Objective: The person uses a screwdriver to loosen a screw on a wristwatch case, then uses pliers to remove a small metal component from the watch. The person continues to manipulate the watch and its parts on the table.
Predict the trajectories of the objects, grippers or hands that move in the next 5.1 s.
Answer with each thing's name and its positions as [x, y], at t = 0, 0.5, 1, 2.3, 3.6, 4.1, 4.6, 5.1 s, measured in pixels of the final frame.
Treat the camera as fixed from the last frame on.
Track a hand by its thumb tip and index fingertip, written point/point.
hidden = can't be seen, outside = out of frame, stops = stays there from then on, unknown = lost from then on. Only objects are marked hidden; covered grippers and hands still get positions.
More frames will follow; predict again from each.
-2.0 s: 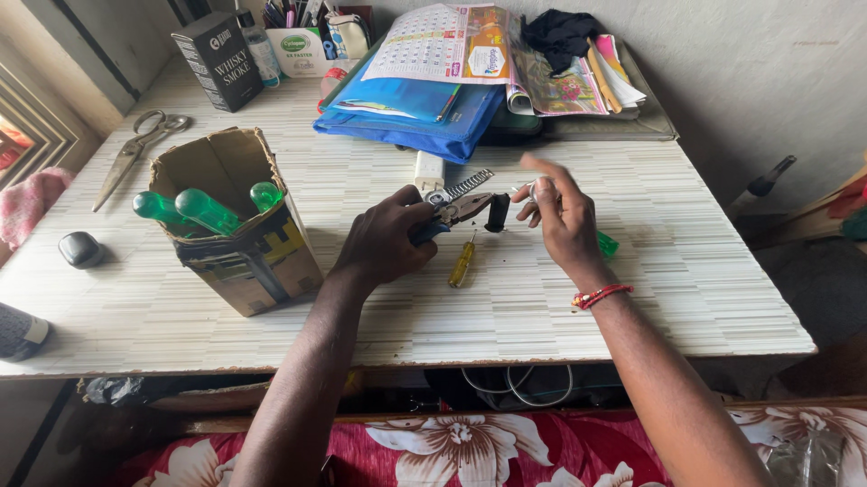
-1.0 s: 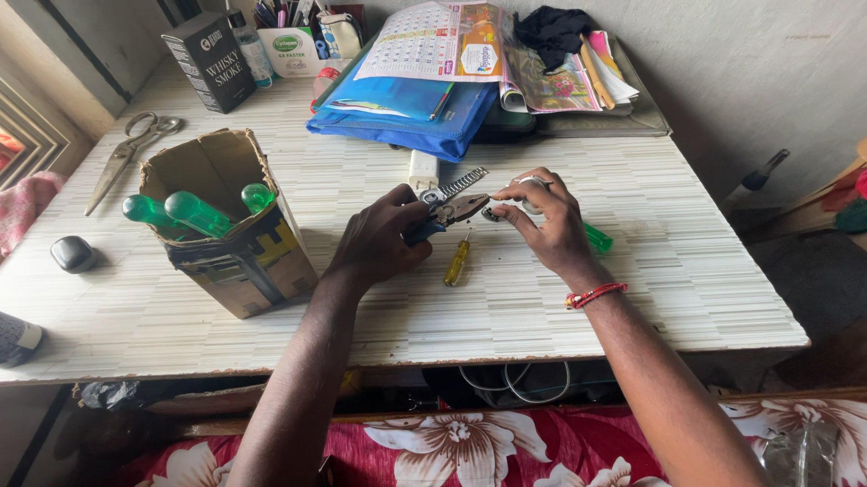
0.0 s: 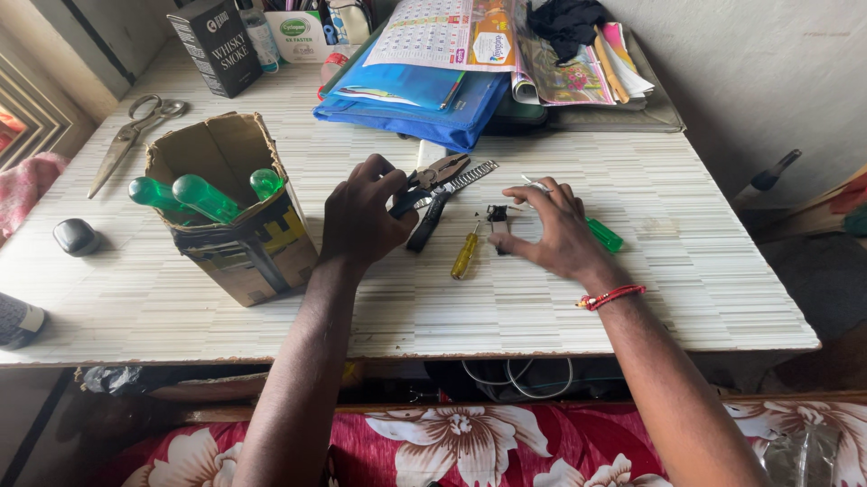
blue-handled pliers: [415, 188] [428, 198] [499, 247] [390, 263] [361, 271] stops
round silver watch case: hidden hidden [550, 178] [521, 189] [501, 219] [502, 221] [508, 204] [509, 207]
short black strap piece with metal clasp: [499, 227] [530, 188] [517, 189] stops
small yellow screwdriver: [465, 253] [465, 253] [465, 253] [403, 225] [444, 171] [445, 196] [470, 214] [480, 219]
left hand: [409, 208]/[403, 193] [423, 210]/[413, 202] [485, 264]/[469, 269] [411, 254]/[384, 225] [437, 181]/[436, 167] [460, 199]/[448, 190] [474, 213]/[473, 217] [483, 225]/[478, 223]
right hand: [494, 246]/[508, 195] [544, 192]/[556, 154] [539, 174]/[545, 162] [537, 181]/[531, 165] [498, 236]/[489, 211] [490, 238]/[492, 204] [506, 213]/[499, 201] [512, 206]/[501, 200]

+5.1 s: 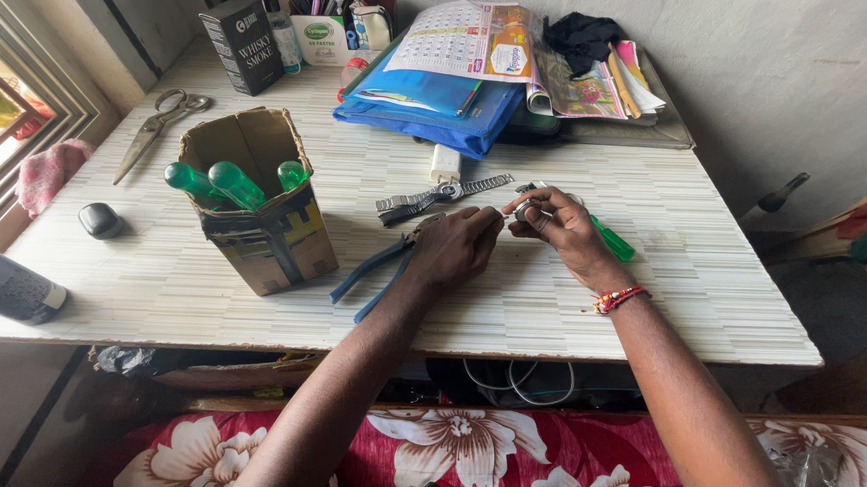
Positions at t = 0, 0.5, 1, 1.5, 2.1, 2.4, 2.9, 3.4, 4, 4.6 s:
round silver watch case: [524, 211] [513, 217] stops
left hand: [498, 227]/[493, 225] [493, 226]/[493, 218] [494, 235]/[498, 219] [492, 233]/[489, 227] [491, 238]/[484, 233] [489, 239]/[480, 234] [491, 237]/[480, 237] [493, 233]/[480, 234] stops
right hand: [527, 210]/[517, 204] [518, 224]/[508, 212] [516, 225]/[505, 214] [527, 226]/[504, 211] [527, 229]/[501, 216] [524, 230]/[499, 216] [525, 227]/[503, 212] [529, 231]/[505, 213] [528, 231]/[504, 210] [513, 236]/[505, 216]

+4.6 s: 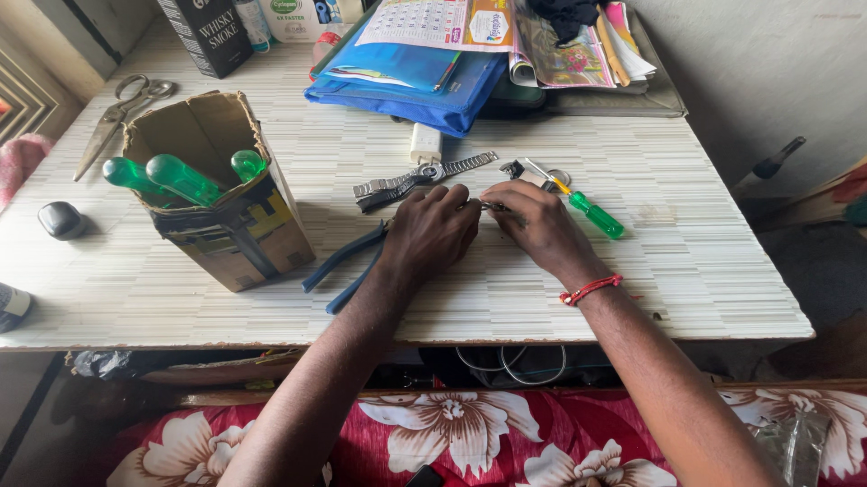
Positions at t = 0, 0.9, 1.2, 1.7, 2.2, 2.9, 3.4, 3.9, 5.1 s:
left hand: [475, 223]/[464, 214] [476, 222]/[471, 204] [475, 221]/[472, 204] [474, 220]/[468, 213] [487, 216]/[472, 208] [473, 192]/[453, 196] [482, 196]/[460, 196] [487, 201]/[466, 201] [493, 202]/[481, 204]
right hand: [492, 220]/[483, 199] [489, 217]/[482, 199] [488, 217]/[481, 198] [487, 222]/[479, 197] [498, 212]/[493, 198] [496, 208]/[490, 194] [498, 210]/[493, 199] [496, 216]/[495, 202] [498, 214]/[509, 219]

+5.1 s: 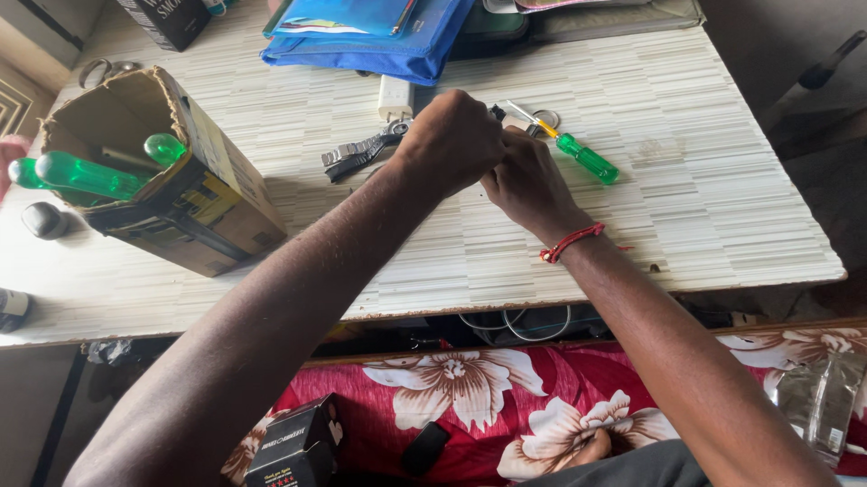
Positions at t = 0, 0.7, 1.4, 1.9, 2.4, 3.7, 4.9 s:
round silver watch case: hidden hidden hidden [455, 145] [468, 137] [480, 144] [478, 142]
open cardboard tool box: [152, 176] [152, 176] [152, 176] [152, 176] [152, 176] [173, 185] [226, 256]
long green-handled screwdriver: [165, 150] [165, 150] [165, 150] [165, 150] [165, 150] [181, 168] [230, 322]
left hand: [472, 153]/[460, 156] [468, 157]/[456, 159] [458, 143]/[444, 157] [441, 150]/[429, 150] [429, 140]/[425, 150] [240, 214]/[25, 221] [269, 275]/[73, 317]
right hand: [479, 165]/[491, 169] [481, 166]/[489, 165] [471, 163]/[469, 153] [466, 154]/[452, 137] [475, 144]/[469, 122] [483, 144]/[482, 126] [483, 145]/[482, 127]

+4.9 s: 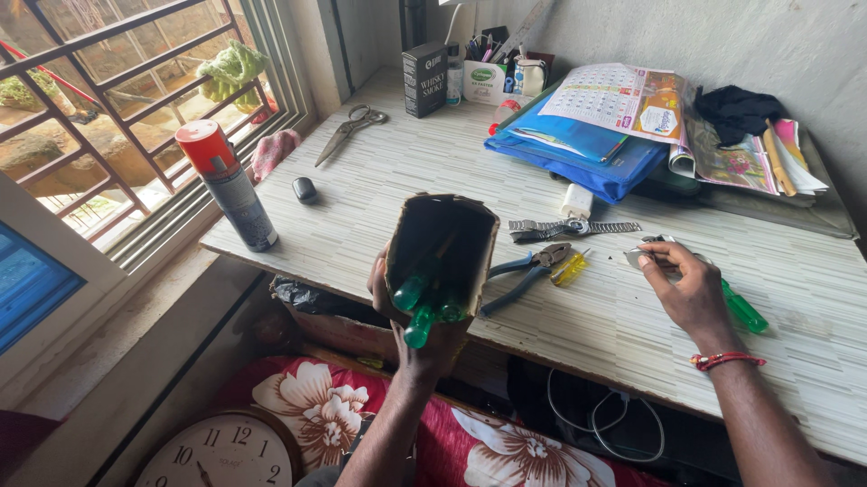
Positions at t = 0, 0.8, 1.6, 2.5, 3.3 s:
open cardboard tool box: [440, 264] [433, 208] stops
long green-handled screwdriver: [451, 310] [450, 192] hidden [652, 216] [660, 254]
left hand: [478, 289]/[384, 262] [439, 182]/[421, 163] [409, 150]/[401, 147] [582, 212]/[584, 207] [624, 262]/[632, 244]
right hand: [642, 260]/[644, 247] [642, 263]/[642, 249] [649, 261]/[647, 252] [682, 252]/[675, 228] [693, 247]/[681, 244]

